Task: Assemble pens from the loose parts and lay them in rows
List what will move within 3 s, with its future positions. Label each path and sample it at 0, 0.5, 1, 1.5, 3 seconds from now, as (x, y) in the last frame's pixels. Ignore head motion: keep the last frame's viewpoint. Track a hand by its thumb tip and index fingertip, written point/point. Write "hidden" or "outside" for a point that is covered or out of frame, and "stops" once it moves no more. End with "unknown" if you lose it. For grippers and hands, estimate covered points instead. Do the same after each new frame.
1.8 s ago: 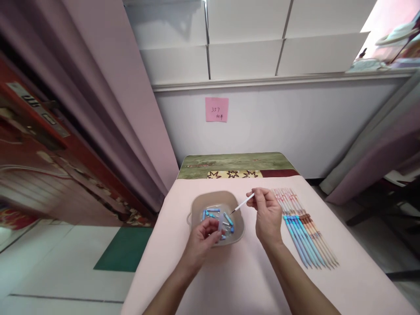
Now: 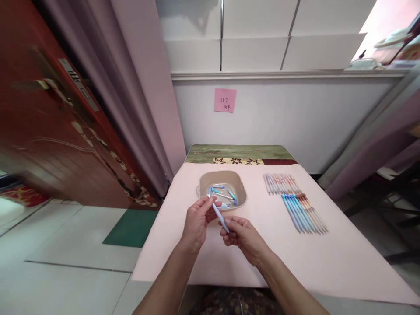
white pen refill: (213, 205) (210, 214) (213, 216) (213, 209) (218, 213)
left hand: (214, 199)/(215, 200) (211, 209)/(209, 210) (212, 212)/(208, 213) (208, 205)/(211, 206) (215, 209)/(218, 211)
right hand: (226, 219)/(222, 224) (222, 229)/(222, 226) (228, 226)/(227, 222) (233, 219)/(232, 215) (231, 226)/(228, 223)

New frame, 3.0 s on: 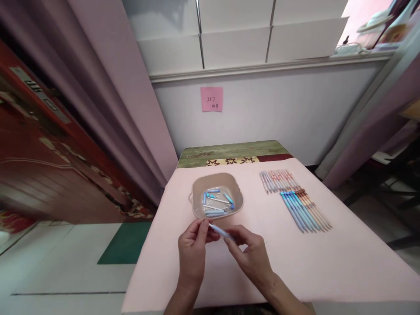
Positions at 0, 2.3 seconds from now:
light blue pen barrel: (222, 233) (237, 175)
white pen refill: (212, 226) (236, 164)
left hand: (208, 222)/(211, 223) (211, 183)/(212, 182)
right hand: (227, 239)/(224, 235) (237, 173)/(236, 174)

